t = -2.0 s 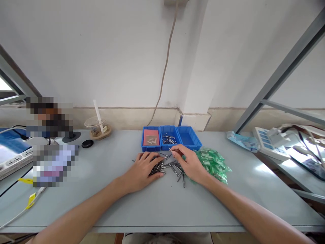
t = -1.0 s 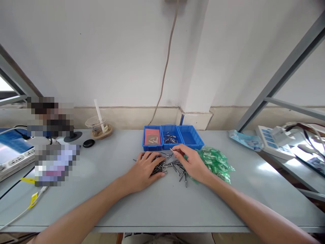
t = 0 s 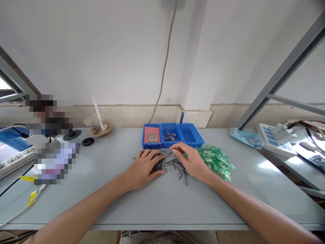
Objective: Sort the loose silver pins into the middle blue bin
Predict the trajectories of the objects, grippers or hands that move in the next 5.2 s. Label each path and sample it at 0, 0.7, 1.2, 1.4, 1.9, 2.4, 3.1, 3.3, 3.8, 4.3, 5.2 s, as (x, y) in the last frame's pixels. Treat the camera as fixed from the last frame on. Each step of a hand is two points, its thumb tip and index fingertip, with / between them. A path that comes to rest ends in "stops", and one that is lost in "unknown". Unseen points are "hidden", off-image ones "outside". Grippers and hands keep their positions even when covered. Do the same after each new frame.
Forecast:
silver metal pin: (171, 148) (172, 148) (172, 147) (172, 148) (172, 147) (172, 147) (172, 147) (171, 147) (171, 148) (174, 143) (179, 142)
right hand: (174, 150)/(171, 150) (175, 149)/(171, 150) (175, 149)/(171, 150) (175, 149)/(172, 150) (175, 149)/(171, 150) (175, 148)/(172, 149) (174, 149)/(171, 150) (175, 148)/(171, 149) (175, 149)/(171, 150) (176, 144)/(175, 148) (179, 139)/(182, 149)

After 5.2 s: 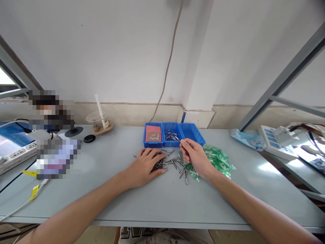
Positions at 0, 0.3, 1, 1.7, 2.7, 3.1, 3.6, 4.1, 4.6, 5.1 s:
silver metal pin: hidden hidden hidden (172, 151) (173, 148) (176, 146) (179, 145) (178, 143) (178, 141) (175, 147)
right hand: (181, 139)/(183, 149) (179, 142)/(177, 141) (172, 157)/(172, 159) (176, 150)/(175, 153) (178, 147)/(174, 148) (180, 145)/(176, 148) (182, 141)/(183, 151) (178, 144)/(180, 146) (180, 141)/(178, 148) (175, 148)/(180, 150)

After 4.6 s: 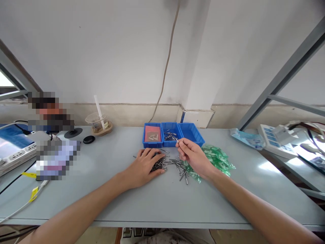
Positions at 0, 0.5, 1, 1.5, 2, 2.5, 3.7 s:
silver metal pin: (177, 140) (174, 146) (174, 140) (179, 138) hidden hidden hidden
right hand: (179, 140)/(178, 148) (175, 148)/(179, 150) (176, 144)/(175, 150) (180, 137)/(181, 145) (170, 159)/(166, 151) (170, 159)/(168, 158) (178, 148)/(170, 148)

